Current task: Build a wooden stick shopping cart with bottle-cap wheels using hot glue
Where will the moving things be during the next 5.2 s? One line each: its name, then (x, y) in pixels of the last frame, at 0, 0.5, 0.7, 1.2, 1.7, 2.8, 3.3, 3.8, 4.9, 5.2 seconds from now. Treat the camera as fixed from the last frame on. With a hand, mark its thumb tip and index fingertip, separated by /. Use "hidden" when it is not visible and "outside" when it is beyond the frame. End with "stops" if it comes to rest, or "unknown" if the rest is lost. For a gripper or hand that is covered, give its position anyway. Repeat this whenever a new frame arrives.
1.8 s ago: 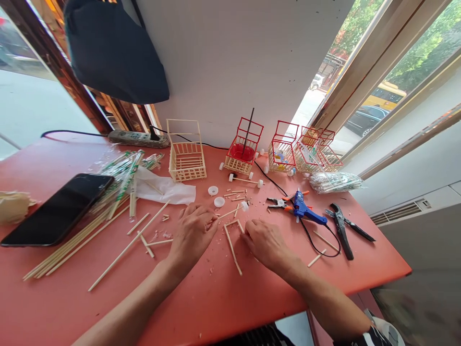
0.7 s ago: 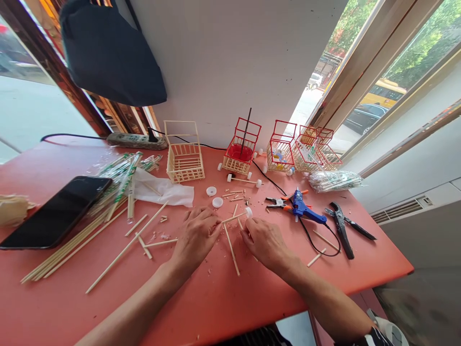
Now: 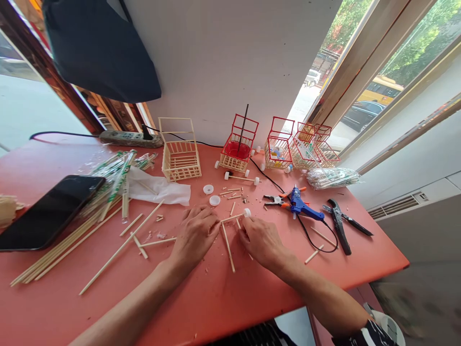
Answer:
blue hot glue gun: (299, 204) (299, 204) (299, 204) (299, 204) (299, 204) (298, 205) (308, 201) (288, 199) (249, 222) (249, 222)
stick axle with one bottle-cap wheel: (233, 217) (233, 218) (233, 218) (233, 218) (233, 218) (235, 208) stops
left hand: (219, 221)/(218, 227) (219, 222)/(218, 228) (219, 221)/(218, 228) (219, 221)/(219, 228) (219, 222)/(219, 227) (218, 215)/(219, 217) (217, 213)/(217, 216) stops
right hand: (242, 228)/(244, 232) (242, 229)/(243, 232) (242, 229)/(244, 232) (242, 230)/(244, 233) (243, 230)/(245, 233) (301, 213)/(304, 204) (310, 208)/(308, 200) (283, 211)/(274, 208) (245, 233)/(251, 244) (245, 233)/(253, 245)

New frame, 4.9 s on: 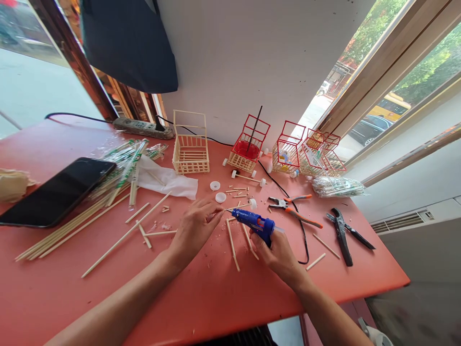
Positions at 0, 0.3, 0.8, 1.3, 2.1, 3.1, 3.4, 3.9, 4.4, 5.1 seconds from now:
blue hot glue gun: (256, 223) (256, 223) (255, 223) (254, 223) (255, 223) (255, 223) (255, 224) (259, 220) (263, 217) (263, 218)
right hand: (251, 233)/(255, 245) (251, 233)/(257, 246) (250, 234)/(257, 246) (251, 234)/(256, 246) (251, 234)/(256, 246) (251, 234)/(256, 244) (251, 234)/(255, 243) (254, 231)/(258, 241) (259, 228)/(260, 236) (259, 228)/(264, 237)

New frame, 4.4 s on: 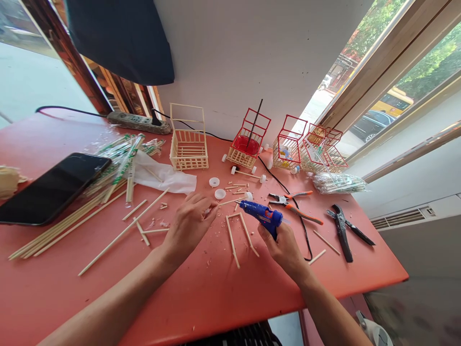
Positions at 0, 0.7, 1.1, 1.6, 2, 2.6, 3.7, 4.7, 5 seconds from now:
blue hot glue gun: (264, 214) (264, 215) (264, 215) (263, 215) (263, 215) (263, 215) (317, 214) (314, 211) (304, 208)
right hand: (259, 225)/(260, 233) (259, 225)/(264, 234) (259, 224)/(264, 232) (260, 224)/(264, 233) (260, 225)/(265, 233) (260, 225)/(265, 234) (320, 223)/(319, 212) (315, 220)/(315, 208) (308, 216)/(306, 204)

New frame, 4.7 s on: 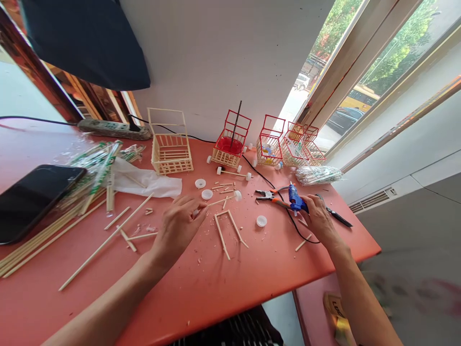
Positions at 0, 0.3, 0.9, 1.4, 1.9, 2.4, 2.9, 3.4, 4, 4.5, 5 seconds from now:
U-shaped wooden stick frame: (230, 232) (230, 232) (230, 232) (229, 225) (229, 223) (225, 224) (226, 224) (225, 222) stops
stick axle with one bottle-cap wheel: (223, 201) (223, 201) (223, 200) (224, 200) (223, 198) (219, 192) (221, 195) stops
left hand: (204, 206)/(207, 210) (205, 206)/(207, 211) (205, 205)/(208, 212) (205, 206)/(208, 211) (204, 205)/(208, 209) (198, 198)/(200, 204) (200, 201)/(203, 206) stops
right hand: (300, 209)/(298, 198) (293, 207)/(290, 196) (247, 242)/(241, 236) (243, 237)/(240, 238) (238, 208)/(231, 219) (232, 208)/(222, 218) (231, 204)/(225, 219) stops

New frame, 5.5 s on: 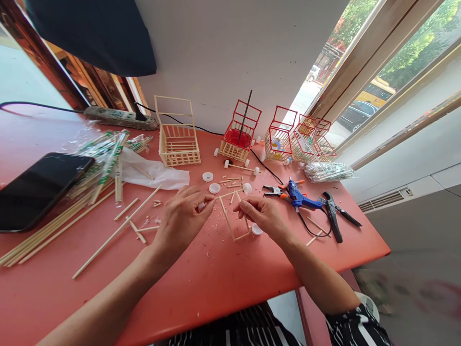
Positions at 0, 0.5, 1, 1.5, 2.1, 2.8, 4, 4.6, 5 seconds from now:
right hand: (238, 201)/(234, 213) (237, 202)/(233, 214) (236, 201)/(232, 214) (241, 198)/(232, 210) (247, 207)/(244, 208) (237, 220)/(228, 211) (226, 216)/(220, 204) (241, 205)/(235, 199) (249, 207)/(242, 213)

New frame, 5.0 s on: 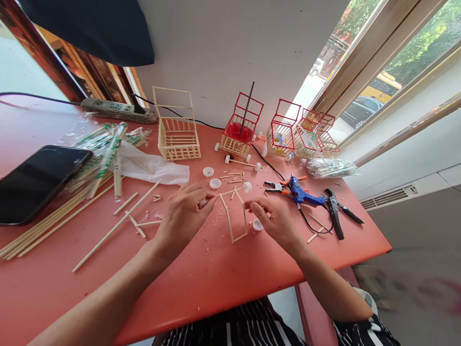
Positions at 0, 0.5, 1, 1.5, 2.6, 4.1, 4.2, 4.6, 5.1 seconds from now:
right hand: (251, 203)/(243, 209) (238, 198)/(229, 214) (237, 199)/(230, 216) (236, 201)/(230, 214) (241, 215)/(235, 216) (225, 203)/(227, 212) (225, 203)/(228, 212) (223, 203)/(230, 212) (221, 205)/(232, 211)

